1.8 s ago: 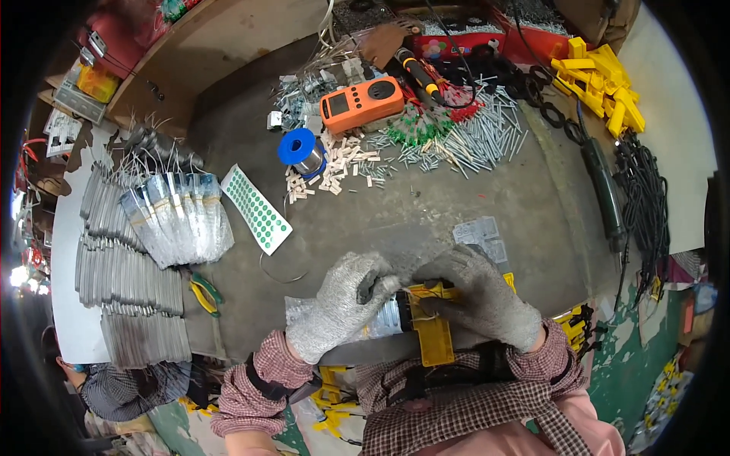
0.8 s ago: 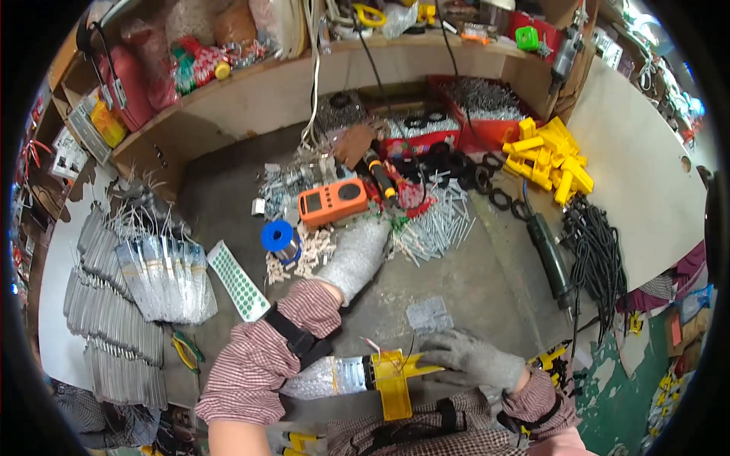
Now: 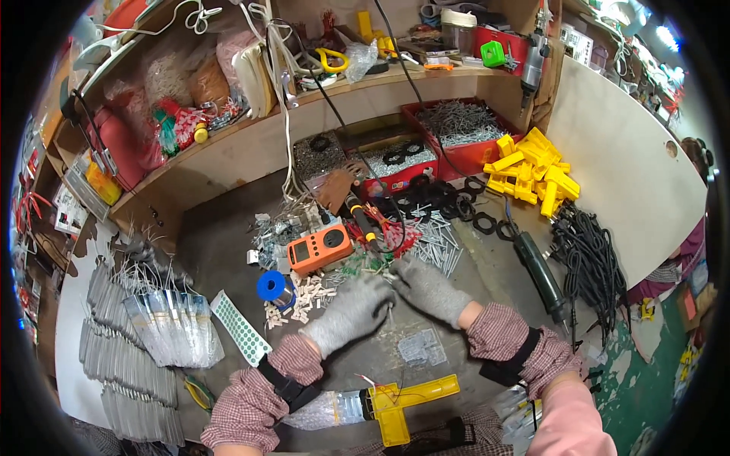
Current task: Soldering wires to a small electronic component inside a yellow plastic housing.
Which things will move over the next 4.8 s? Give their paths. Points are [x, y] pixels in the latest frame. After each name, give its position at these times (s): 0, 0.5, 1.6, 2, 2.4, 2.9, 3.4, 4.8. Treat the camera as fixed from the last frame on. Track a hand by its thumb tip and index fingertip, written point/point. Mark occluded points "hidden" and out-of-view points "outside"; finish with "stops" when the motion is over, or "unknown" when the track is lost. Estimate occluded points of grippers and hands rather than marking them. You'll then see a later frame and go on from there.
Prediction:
bundled black power cord: hidden hidden [450, 280] [441, 295] [441, 295] [475, 265] [479, 287] [459, 286]
left hand: [384, 308]/[387, 297] [344, 302]/[350, 292] [225, 420]/[258, 438] outside outside outside [338, 362]/[343, 354] [364, 363]/[364, 350]
right hand: [397, 285]/[397, 270] [520, 261]/[520, 261] [478, 341]/[462, 339] outside unknown

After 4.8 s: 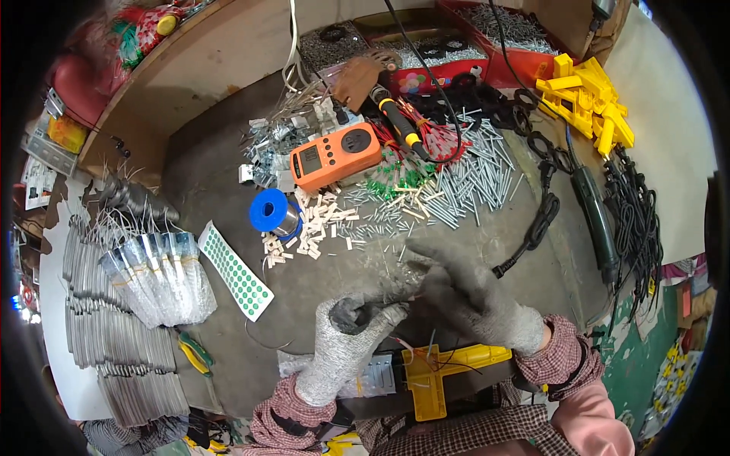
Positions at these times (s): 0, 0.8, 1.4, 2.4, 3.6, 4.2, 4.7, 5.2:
yellow plastic housing with bubble-wrapped blade: [421, 368] [421, 368] [421, 368] [420, 369] [419, 373] [420, 376] [423, 378] [422, 383]
small indicator light with thin leads: hidden hidden [423, 298] [457, 304] hidden [440, 335] [439, 345] hidden
left hand: [394, 315]/[395, 296] [396, 307]/[391, 284] [346, 440]/[336, 420] [428, 394]/[433, 379] [401, 359]/[403, 344] [408, 357]/[402, 340] [419, 369]/[415, 351] [416, 367]/[401, 307]
right hand: [430, 303]/[408, 245] [415, 317]/[398, 290] [450, 320]/[426, 307] [448, 330]/[439, 319] [422, 334]/[420, 326] [422, 351]/[419, 338] [423, 360]/[422, 343] [431, 362]/[429, 353]

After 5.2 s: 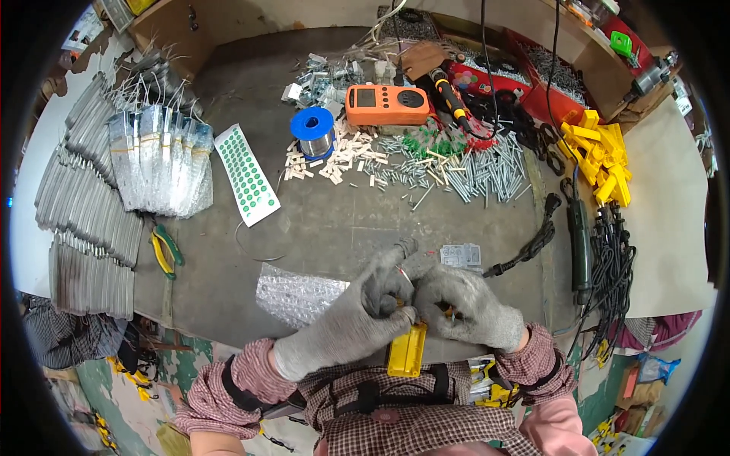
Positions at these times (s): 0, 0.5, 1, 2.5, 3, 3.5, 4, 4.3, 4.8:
yellow plastic housing with bubble-wrapped blade: [411, 329] [414, 328] [409, 320] [417, 307] [423, 307] [416, 319] [418, 317] [423, 318] [416, 318]
left hand: [408, 312]/[409, 250] [412, 303]/[419, 246] [404, 294]/[394, 235] [410, 292]/[410, 275] [435, 328]/[422, 281] [405, 289]/[393, 273] [400, 305]/[401, 283] [418, 300]/[405, 280] [415, 290]/[385, 287]
right hand: [423, 311]/[425, 299] [421, 317]/[416, 293] [424, 299]/[421, 286] [452, 291]/[441, 269] [448, 284]/[438, 264] [426, 302]/[418, 287] [426, 298]/[421, 282] [428, 301]/[423, 283] [425, 299]/[415, 280]

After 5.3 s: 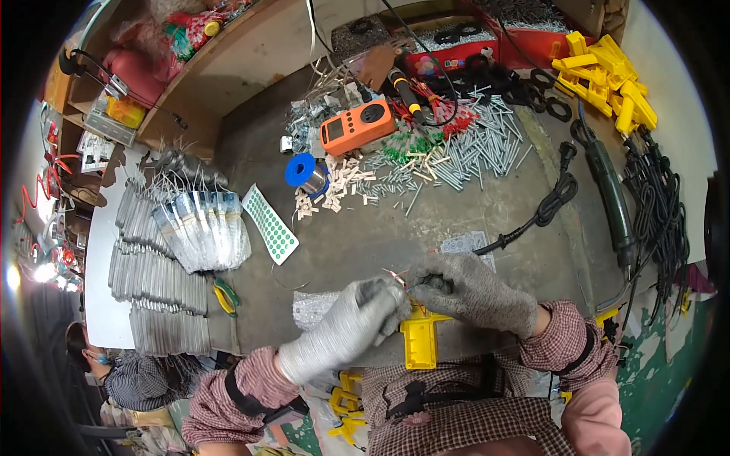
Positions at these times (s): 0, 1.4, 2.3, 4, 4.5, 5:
bundled black power cord: [555, 199] [541, 192] [546, 189] stops
short white insulating sleeve: hidden hidden [393, 287] hidden [413, 287] hidden
left hand: [402, 295]/[395, 314] [323, 236]/[322, 222] [396, 296]/[395, 280] [403, 297]/[405, 283] [410, 291]/[400, 280] [406, 278]/[401, 282]
right hand: [418, 299]/[412, 279] [426, 289]/[420, 277] [419, 298]/[418, 283] [419, 295]/[417, 279] [425, 293]/[420, 266] [424, 295]/[421, 278]

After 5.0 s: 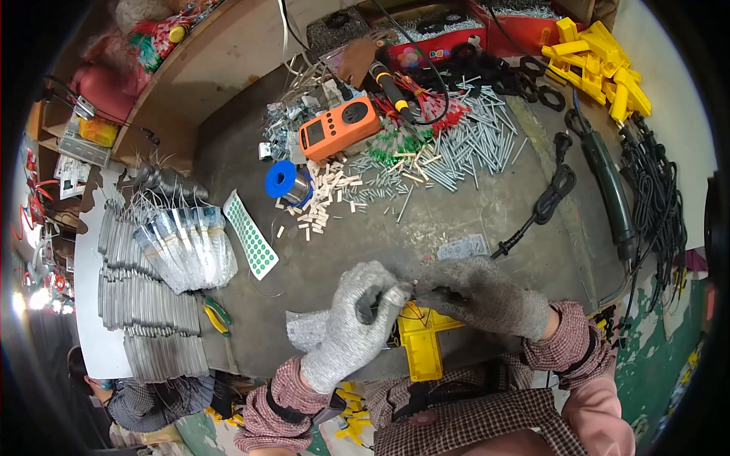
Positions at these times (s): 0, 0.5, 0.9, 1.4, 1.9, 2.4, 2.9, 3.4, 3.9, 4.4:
sheet of green dot stickers: [250, 235] [250, 235] [250, 235] [250, 235] [250, 235] [250, 235] [250, 235] [250, 235] [257, 255] [230, 242]
left hand: [402, 291]/[397, 295] [396, 298]/[382, 290] [406, 298]/[391, 293] [378, 280]/[368, 277] [375, 286]/[374, 285] [275, 163]/[266, 140] [243, 189]/[240, 182] [258, 186]/[248, 167] [244, 215]/[238, 206] [304, 242]/[275, 221]
right hand: [423, 307]/[418, 289] [426, 303]/[423, 292] [426, 301]/[416, 287] [423, 303]/[414, 288] [409, 315]/[399, 267] [419, 258]/[402, 236] [297, 124]/[266, 121] [303, 126]/[280, 113] [293, 115]/[267, 104] [223, 196]/[223, 182]

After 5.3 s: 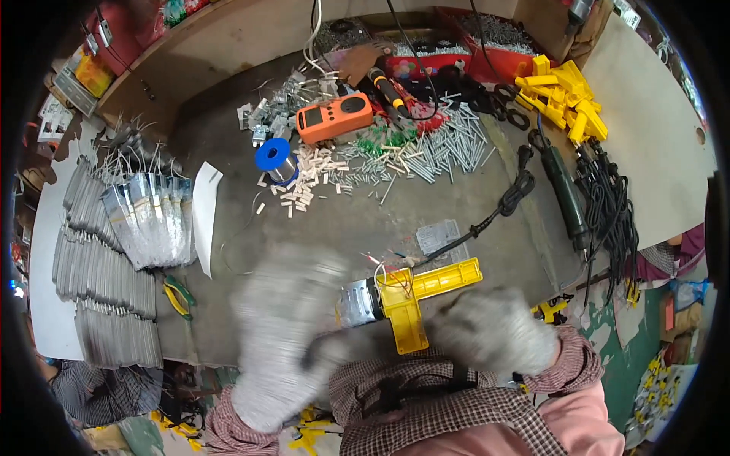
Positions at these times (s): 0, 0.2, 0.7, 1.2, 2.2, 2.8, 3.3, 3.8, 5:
small metal switch with wire leads: hidden [432, 388] [479, 314] [453, 315] hidden [411, 331] [422, 330] [410, 329] [418, 326]
left hand: [355, 339]/[333, 282] [385, 415]/[398, 403] [379, 334]/[367, 282] [353, 340]/[342, 292] [384, 345]/[395, 316] [384, 357]/[399, 330] [385, 358]/[396, 324] [391, 357]/[403, 317] [393, 359]/[410, 300]
right hand: [442, 334]/[425, 321] [453, 372]/[426, 366] [491, 324]/[483, 310] [439, 318]/[428, 300] [414, 332]/[411, 311] [423, 348]/[410, 328] [423, 345]/[426, 314] [424, 345]/[410, 323] [424, 340]/[413, 324]

